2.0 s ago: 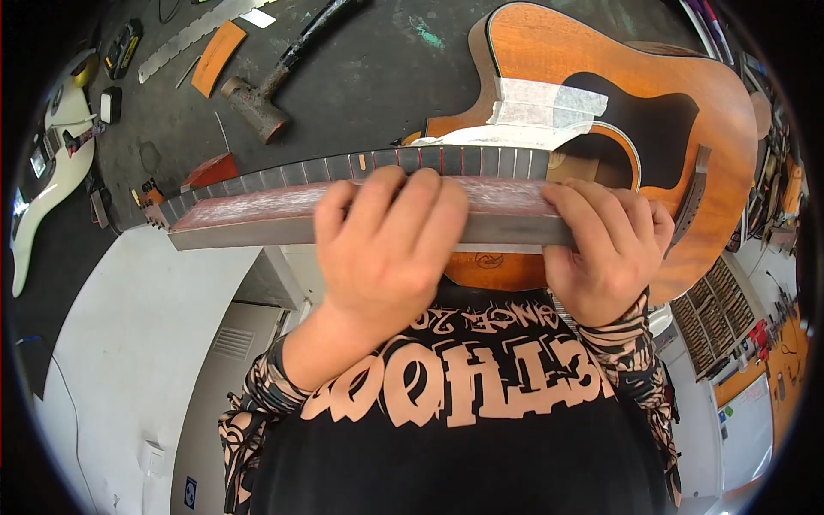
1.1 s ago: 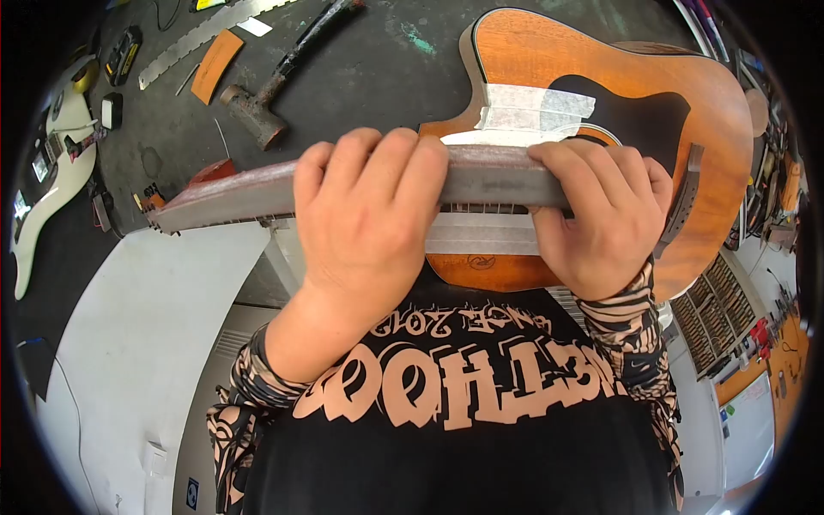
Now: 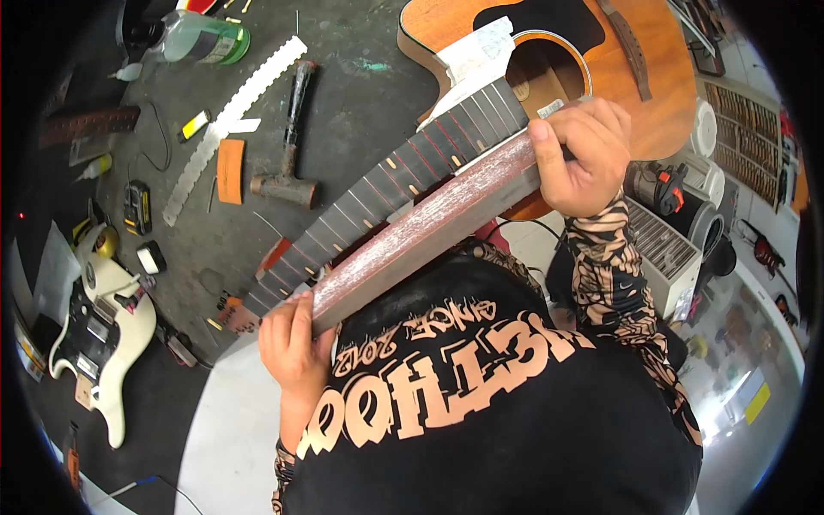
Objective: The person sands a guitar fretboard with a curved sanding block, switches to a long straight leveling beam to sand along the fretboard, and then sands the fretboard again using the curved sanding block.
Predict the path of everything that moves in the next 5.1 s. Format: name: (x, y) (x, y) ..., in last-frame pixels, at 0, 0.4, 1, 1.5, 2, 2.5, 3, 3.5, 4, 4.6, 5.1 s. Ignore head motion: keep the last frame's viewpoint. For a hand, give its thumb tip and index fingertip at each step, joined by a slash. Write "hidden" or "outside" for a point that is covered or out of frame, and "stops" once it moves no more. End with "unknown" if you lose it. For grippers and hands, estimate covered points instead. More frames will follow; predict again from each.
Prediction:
long straight leveling beam with red sandpaper: (427, 225) (406, 216) (390, 212) (414, 190) (387, 190) (372, 187) (372, 193) (375, 193) (384, 199) (393, 202) (402, 202)
left hand: (323, 319)/(305, 292) (315, 311)/(296, 282) (306, 312)/(287, 278) (304, 307)/(287, 273) (256, 312)/(227, 278) (245, 323)/(235, 291) (229, 317)/(234, 304) (232, 323)/(227, 305) (228, 322)/(233, 304) (248, 324)/(246, 313) (253, 330)/(264, 320)
right hand: (526, 129)/(547, 139) (509, 111)/(528, 130) (496, 117)/(513, 129) (519, 95)/(532, 105) (488, 88)/(499, 96) (476, 81)/(490, 90) (477, 73)/(493, 81) (477, 75)/(495, 86) (499, 80)/(509, 86) (503, 99)/(518, 108) (520, 86)/(533, 90)

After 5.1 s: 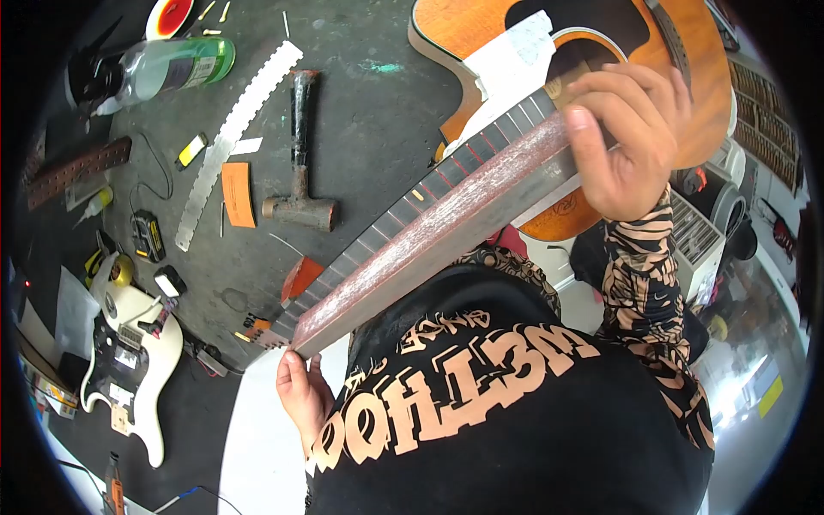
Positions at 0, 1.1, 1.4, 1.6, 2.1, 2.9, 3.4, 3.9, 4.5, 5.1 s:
long straight leveling beam with red sandpaper: (431, 236) (421, 250) (433, 241) (421, 250) (449, 238) (434, 261) (433, 264) (449, 245) (455, 266) (431, 266)
left hand: (284, 357)/(294, 344) (284, 360)/(291, 352) (289, 357)/(294, 346) (282, 361)/(288, 349) (292, 364)/(300, 345) (291, 377)/(300, 354) (287, 383)/(296, 356) (290, 383)/(300, 351) (287, 395)/(299, 359) (285, 390)/(295, 357)
right hand: (566, 106)/(580, 111) (543, 122)/(554, 124) (565, 108)/(578, 115) (555, 121)/(566, 127) (583, 112)/(589, 118) (555, 145)/(557, 148) (556, 154)/(556, 154) (587, 129)/(586, 127) (587, 170)/(585, 166) (553, 149)/(556, 148)

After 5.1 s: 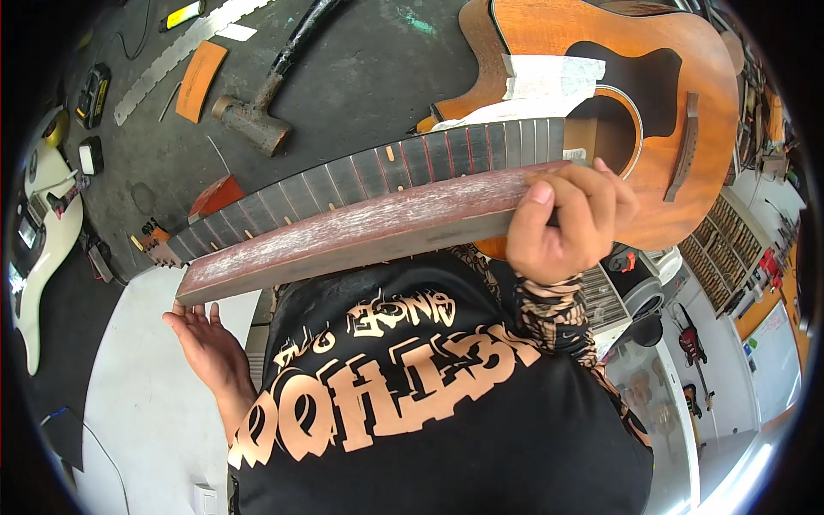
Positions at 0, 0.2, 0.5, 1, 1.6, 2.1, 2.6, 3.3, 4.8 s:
long straight leveling beam with red sandpaper: (371, 233) (414, 216) (401, 218) (432, 206) (377, 214) (410, 186) (385, 182) (388, 167) (404, 200)
left hand: (164, 319)/(184, 284) (172, 320)/(193, 277) (167, 320)/(189, 279) (167, 323)/(193, 278) (149, 317)/(179, 280) (150, 316)/(180, 271) (141, 307)/(170, 268) (131, 296)/(163, 257) (161, 317)/(183, 273)
right hand: (549, 175)/(551, 176) (607, 165)/(605, 167) (591, 160)/(590, 167) (601, 156)/(601, 162) (556, 151)/(555, 159) (601, 131)/(598, 141) (571, 120)/(568, 131) (580, 111)/(579, 119) (577, 146)/(578, 155)

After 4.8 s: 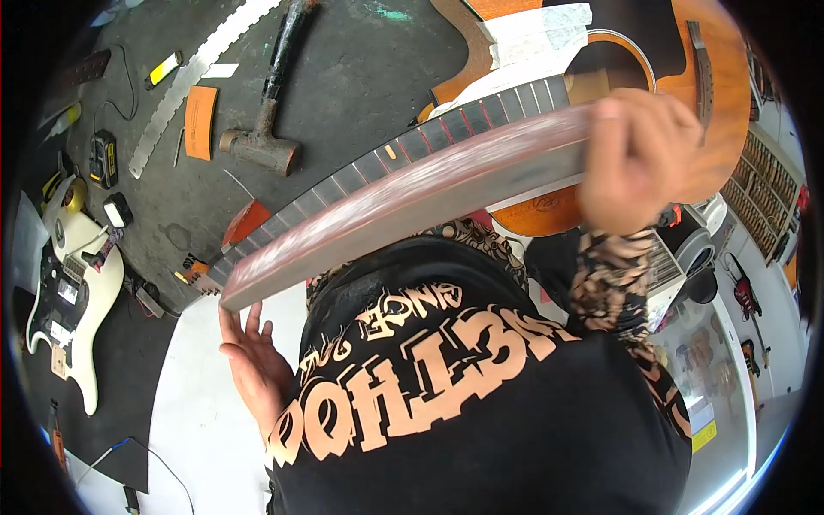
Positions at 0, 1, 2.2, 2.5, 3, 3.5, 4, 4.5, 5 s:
long straight leveling beam with red sandpaper: (412, 197) (435, 210) (466, 228) (456, 240) (407, 224) (397, 222) (445, 194) (436, 189) (394, 210)
left hand: (208, 344)/(225, 299) (232, 347)/(239, 307) (236, 364)/(235, 313) (235, 375)/(237, 324) (226, 352)/(231, 316) (218, 346)/(224, 315) (235, 346)/(232, 303) (228, 343)/(227, 302) (205, 339)/(211, 312)
right hand: (580, 103)/(584, 112) (590, 128)/(597, 138) (650, 165)/(638, 160) (637, 166)/(622, 162) (572, 129)/(571, 141) (559, 127)/(559, 137) (618, 108)/(616, 118) (606, 99)/(607, 110) (536, 106)/(540, 116)

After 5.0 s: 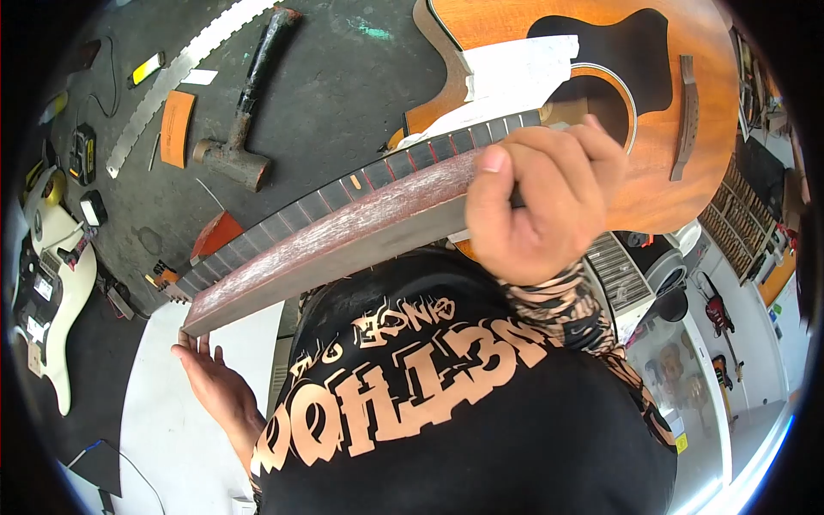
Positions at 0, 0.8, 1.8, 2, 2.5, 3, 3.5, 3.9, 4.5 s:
long straight leveling beam with red sandpaper: (358, 238) (359, 214) (340, 215) (401, 187) (385, 213) (365, 224) (423, 213) (427, 219) (373, 246)
left hand: (174, 351)/(180, 322) (160, 351)/(172, 317) (157, 347)/(168, 311) (170, 353)/(179, 302) (178, 360)/(181, 312) (177, 358)/(182, 319) (196, 363)/(191, 312) (205, 364)/(194, 313) (189, 360)/(194, 325)
right hand: (507, 144)/(510, 154) (543, 112)/(542, 125) (512, 109)/(513, 123) (581, 100)/(586, 109) (558, 123)/(564, 142) (519, 139)/(529, 154) (587, 139)/(595, 151) (591, 147)/(595, 162) (516, 175)/(520, 186)

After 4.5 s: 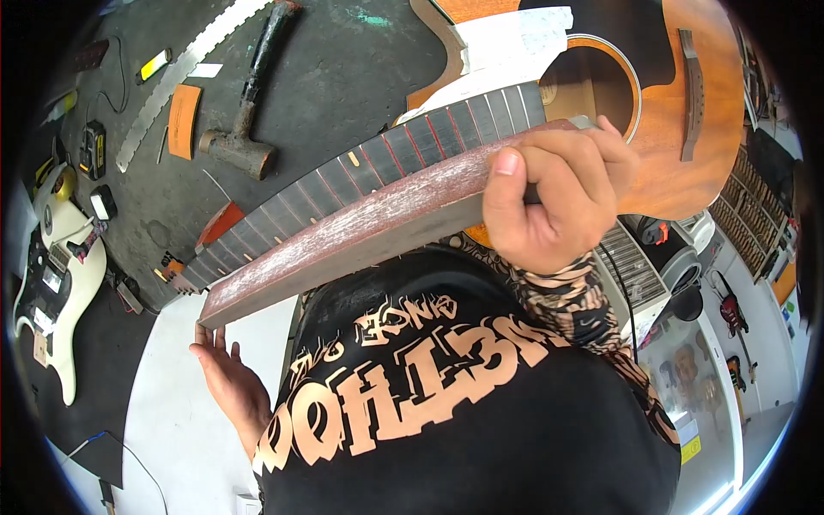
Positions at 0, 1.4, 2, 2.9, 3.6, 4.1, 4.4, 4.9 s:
long straight leveling beam with red sandpaper: (373, 227) (433, 261) (406, 217) (390, 215) (394, 212) (383, 204) (390, 195) (346, 202)
left hand: (189, 347)/(198, 315) (203, 369)/(208, 314) (212, 364)/(214, 306) (213, 362)/(204, 310) (198, 357)/(200, 311) (196, 356)/(196, 309) (188, 352)/(192, 307) (171, 340)/(177, 304)
right hand: (517, 144)/(522, 156) (638, 207)/(621, 205) (628, 125)/(615, 135) (590, 126)/(587, 138) (574, 126)/(575, 140) (575, 112)/(574, 129) (569, 103)/(573, 116) (497, 104)/(511, 119)

